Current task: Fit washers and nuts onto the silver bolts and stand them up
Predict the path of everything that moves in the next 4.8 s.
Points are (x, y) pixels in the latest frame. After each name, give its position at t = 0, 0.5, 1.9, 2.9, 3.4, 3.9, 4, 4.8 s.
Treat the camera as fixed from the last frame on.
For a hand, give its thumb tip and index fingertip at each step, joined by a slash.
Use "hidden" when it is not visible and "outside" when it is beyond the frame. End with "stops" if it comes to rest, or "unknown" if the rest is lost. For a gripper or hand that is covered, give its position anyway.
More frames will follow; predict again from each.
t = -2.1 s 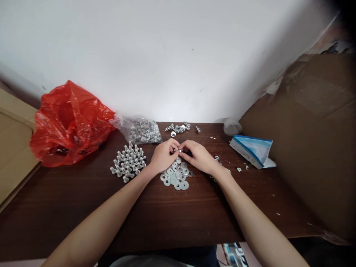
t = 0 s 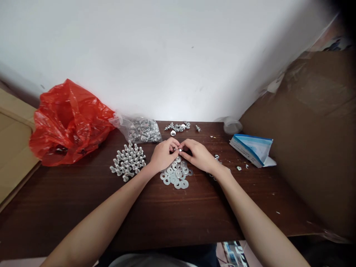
right hand: (181, 152)/(180, 151) (180, 151)/(180, 151) (181, 151)/(180, 149) (182, 148)/(178, 145) stops

